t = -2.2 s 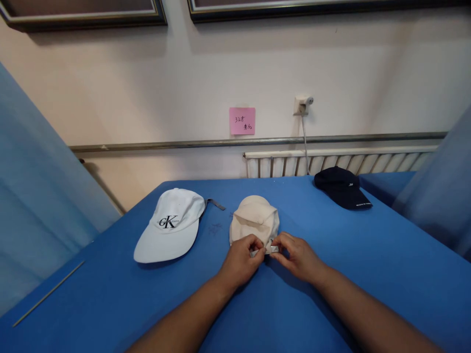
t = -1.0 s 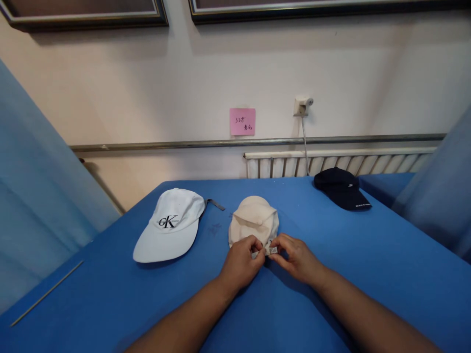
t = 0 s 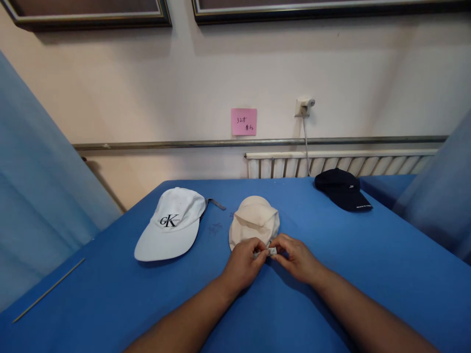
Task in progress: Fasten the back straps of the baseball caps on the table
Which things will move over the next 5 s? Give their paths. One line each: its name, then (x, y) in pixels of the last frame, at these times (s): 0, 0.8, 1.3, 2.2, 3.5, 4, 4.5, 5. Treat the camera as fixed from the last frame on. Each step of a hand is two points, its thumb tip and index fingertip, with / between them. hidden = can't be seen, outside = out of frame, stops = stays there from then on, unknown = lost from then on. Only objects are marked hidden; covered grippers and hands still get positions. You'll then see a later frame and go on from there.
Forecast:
left hand: (267, 251)/(267, 256) (265, 252)/(266, 253) (258, 242)/(259, 244) (265, 255)/(271, 246) (260, 247)/(263, 250) (262, 246)/(264, 253) stops

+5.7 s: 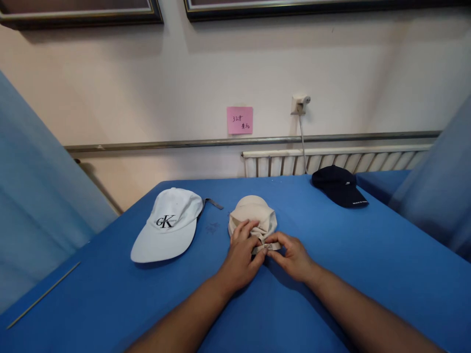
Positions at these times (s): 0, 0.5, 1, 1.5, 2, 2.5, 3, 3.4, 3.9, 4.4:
left hand: (263, 251)/(264, 250) (259, 246)/(261, 248) (252, 236)/(254, 242) (259, 244)/(261, 246) (266, 251)/(268, 245) (264, 251)/(265, 250) (263, 249)/(263, 247) (262, 248)/(262, 243) (265, 251)/(266, 248) (264, 253)/(264, 249)
right hand: (269, 252)/(265, 245) (270, 249)/(265, 243) (274, 233)/(274, 235) (269, 243)/(268, 244) (269, 243)/(273, 241) (272, 236)/(274, 238) (274, 237)/(267, 237) (269, 244)/(271, 242) (267, 244)/(272, 246) (270, 244)/(272, 237)

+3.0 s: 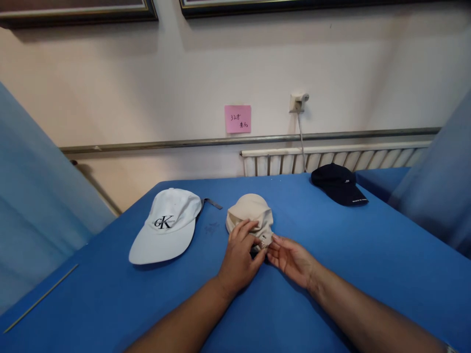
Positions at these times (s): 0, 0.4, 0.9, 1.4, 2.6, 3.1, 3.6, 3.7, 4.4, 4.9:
left hand: (262, 250)/(262, 247) (261, 248)/(261, 244) (265, 251)/(265, 248) (264, 253)/(263, 249) (265, 245)/(266, 248) (263, 241)/(263, 247) (260, 240)/(261, 244) (259, 240)/(260, 245) (261, 246)/(261, 248) (263, 245)/(264, 249)
right hand: (273, 236)/(267, 237) (268, 244)/(271, 242) (266, 244)/(271, 246) (269, 244)/(272, 237) (258, 251)/(265, 253) (257, 252)/(269, 255) (258, 250)/(267, 253) (258, 250)/(267, 252) (260, 252)/(259, 250) (269, 235)/(265, 241)

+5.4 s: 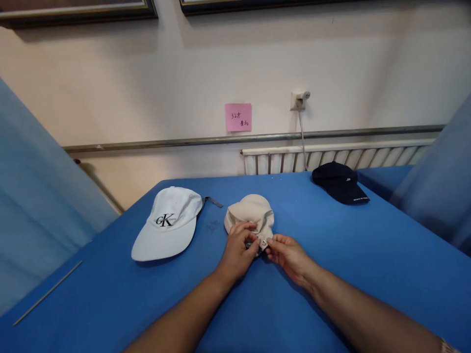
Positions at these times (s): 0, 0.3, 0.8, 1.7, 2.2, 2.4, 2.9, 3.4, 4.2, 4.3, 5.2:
left hand: (257, 240)/(258, 245) (265, 248)/(263, 238) (256, 237)/(260, 235) (259, 244)/(258, 240) (261, 245)/(262, 246) (259, 243)/(262, 244) (257, 240)/(260, 238) (262, 246)/(265, 244) (259, 234)/(253, 232) (258, 233)/(252, 231) (262, 244)/(262, 243)
right hand: (266, 239)/(267, 243) (272, 235)/(273, 238) (270, 239)/(271, 229) (269, 240)/(265, 239) (264, 244)/(266, 250) (266, 244)/(266, 248) (269, 242)/(265, 243) (270, 245)/(265, 246) (274, 240)/(270, 240) stops

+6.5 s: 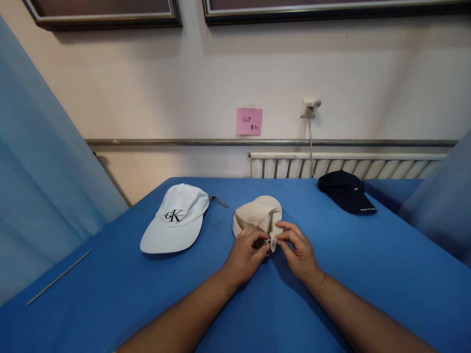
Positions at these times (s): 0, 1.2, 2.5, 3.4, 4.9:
right hand: (281, 240)/(275, 241) (275, 242)/(272, 243) (277, 243)/(276, 240) (273, 248)/(271, 251) (274, 246)/(275, 251)

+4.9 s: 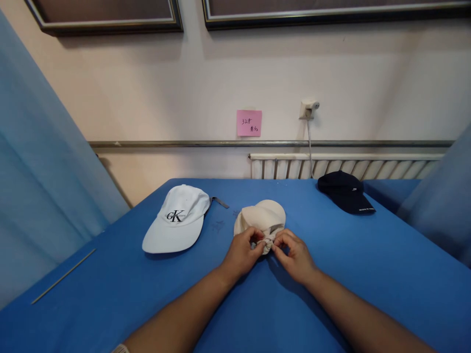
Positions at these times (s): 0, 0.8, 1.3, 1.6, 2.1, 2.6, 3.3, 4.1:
left hand: (265, 243)/(265, 241) (264, 245)/(267, 237) (258, 240)/(262, 230) (264, 243)/(265, 237) (267, 260)/(264, 256) (264, 247)/(263, 251) (258, 246)/(266, 245) (260, 248)/(267, 249)
right hand: (274, 246)/(275, 251) (277, 244)/(274, 244) (275, 247)/(274, 244) (279, 244)/(276, 247) (278, 247)/(272, 247) (272, 248)/(267, 246) (276, 247)/(276, 248) (279, 248)/(269, 241)

